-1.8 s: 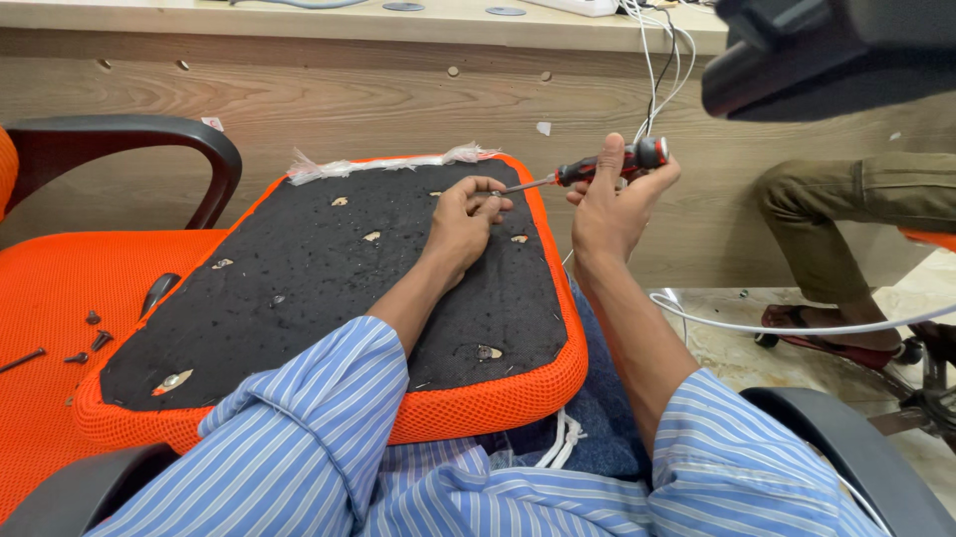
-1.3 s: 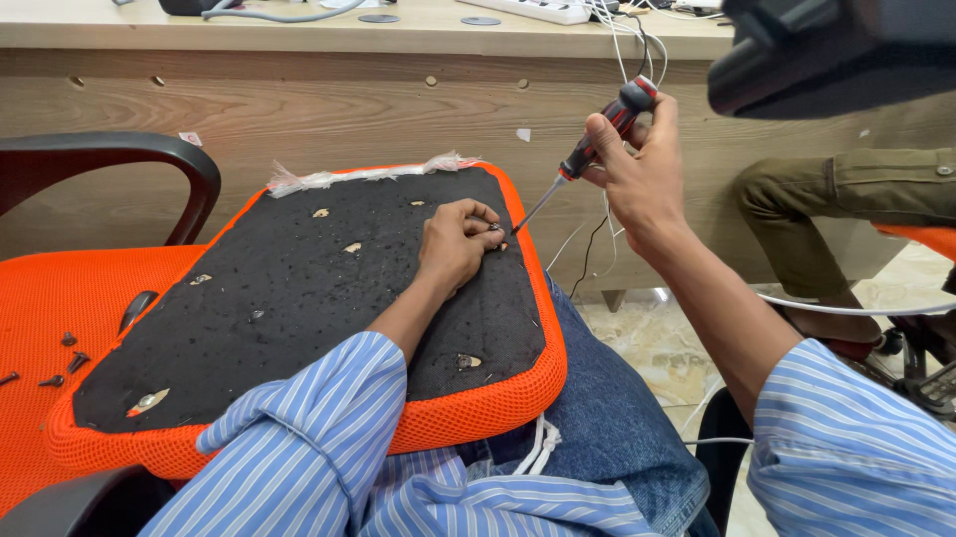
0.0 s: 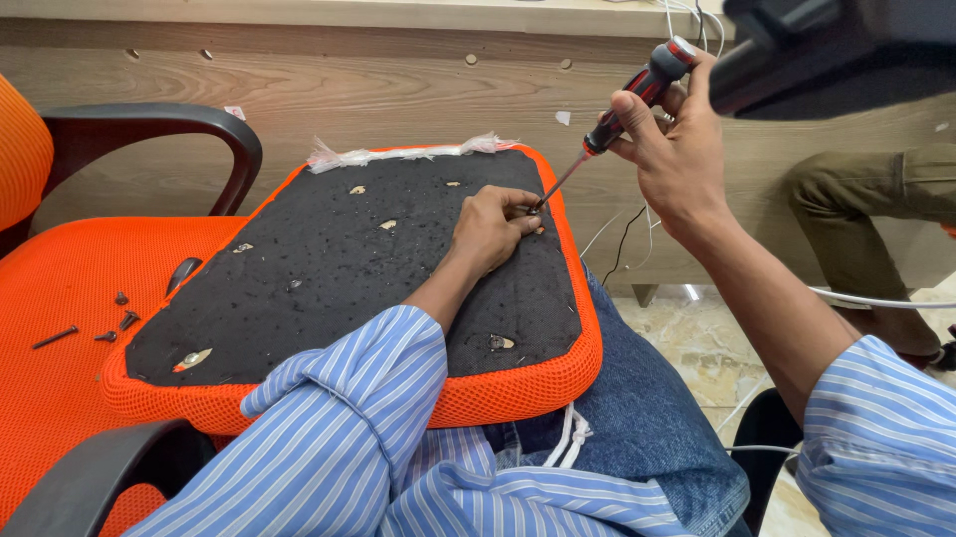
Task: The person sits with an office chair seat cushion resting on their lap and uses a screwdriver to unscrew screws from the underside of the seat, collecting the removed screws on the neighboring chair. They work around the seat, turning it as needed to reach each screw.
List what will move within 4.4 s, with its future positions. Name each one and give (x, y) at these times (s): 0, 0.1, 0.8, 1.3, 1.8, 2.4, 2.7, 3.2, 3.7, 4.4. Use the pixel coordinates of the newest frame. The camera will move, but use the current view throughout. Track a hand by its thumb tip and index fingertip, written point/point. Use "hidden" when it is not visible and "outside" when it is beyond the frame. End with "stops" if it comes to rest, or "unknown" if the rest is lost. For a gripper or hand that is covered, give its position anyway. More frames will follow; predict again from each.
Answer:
red and black screwdriver: (609, 128) (610, 124) (585, 115) (581, 104) (568, 99) (569, 102) (562, 105) (565, 103) (572, 107) (560, 108)
right hand: (619, 97)/(660, 59) (615, 96)/(656, 58) (583, 100)/(622, 14) (590, 83)/(617, 2) (562, 77)/outside (559, 75)/(601, 8) (584, 50)/outside (587, 51)/(596, 11) (584, 59)/(598, 1) (563, 59)/(588, 3)

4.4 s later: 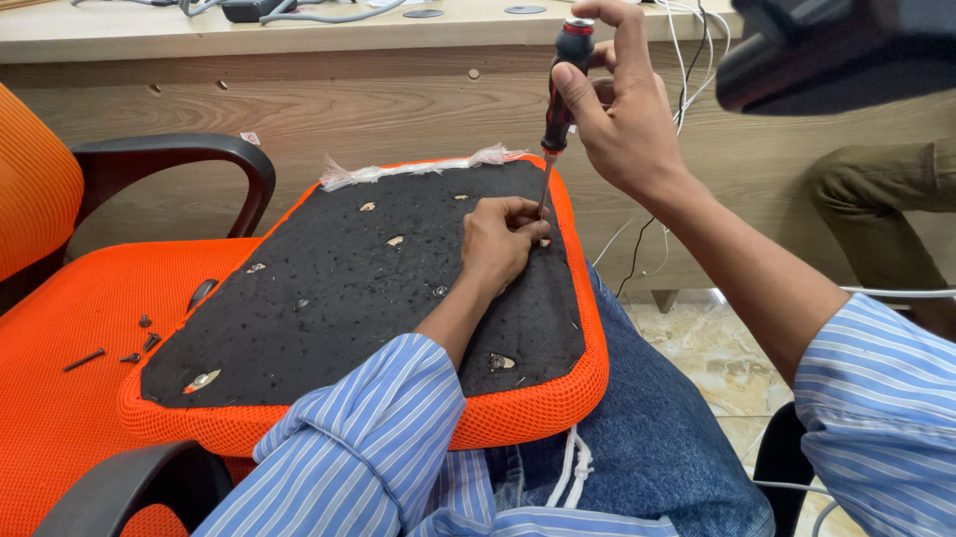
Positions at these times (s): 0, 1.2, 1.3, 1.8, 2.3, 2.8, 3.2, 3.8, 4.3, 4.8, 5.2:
left hand: (543, 226)/(543, 211) (547, 224)/(547, 213) (550, 227)/(548, 216) (545, 225)/(548, 216) (548, 218)/(550, 223) (548, 216)/(550, 223) (543, 215)/(550, 222) (555, 220)/(550, 215) (559, 209)/(546, 196) (556, 203)/(547, 199) (553, 203)/(547, 197)
right hand: (559, 70)/(581, 12) (570, 82)/(584, 9) (589, 79)/(585, 9) (586, 82)/(591, 19) (566, 74)/(570, 14) (573, 70)/outside (569, 78)/(583, 5) (562, 78)/(581, 5) (565, 78)/(584, 1) (551, 89)/(572, 1) (558, 99)/outside

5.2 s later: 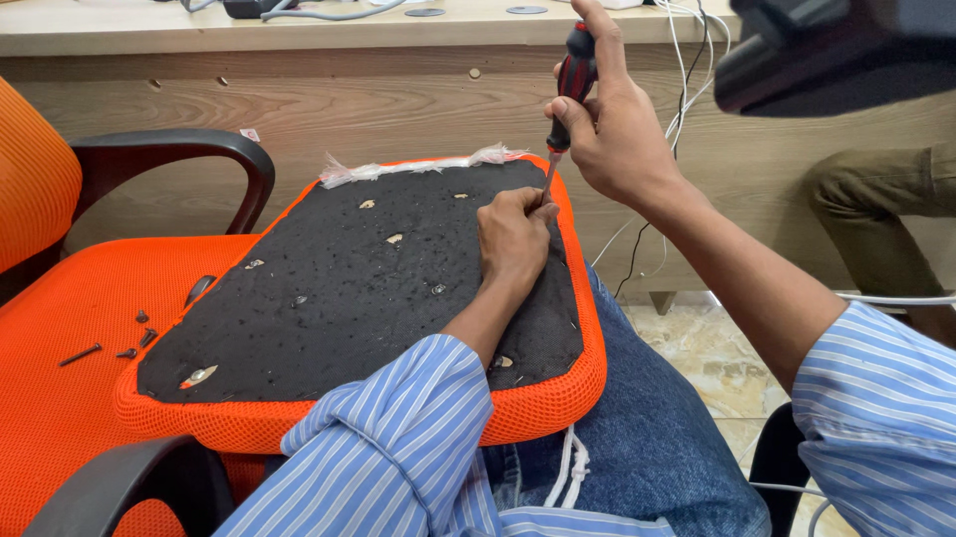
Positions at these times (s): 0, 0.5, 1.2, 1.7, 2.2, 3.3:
right hand: (560, 101)/outside (557, 104)/(577, 17) (547, 100)/(562, 19) (542, 100)/(563, 42) (539, 101)/(560, 39) (555, 96)/(564, 41)

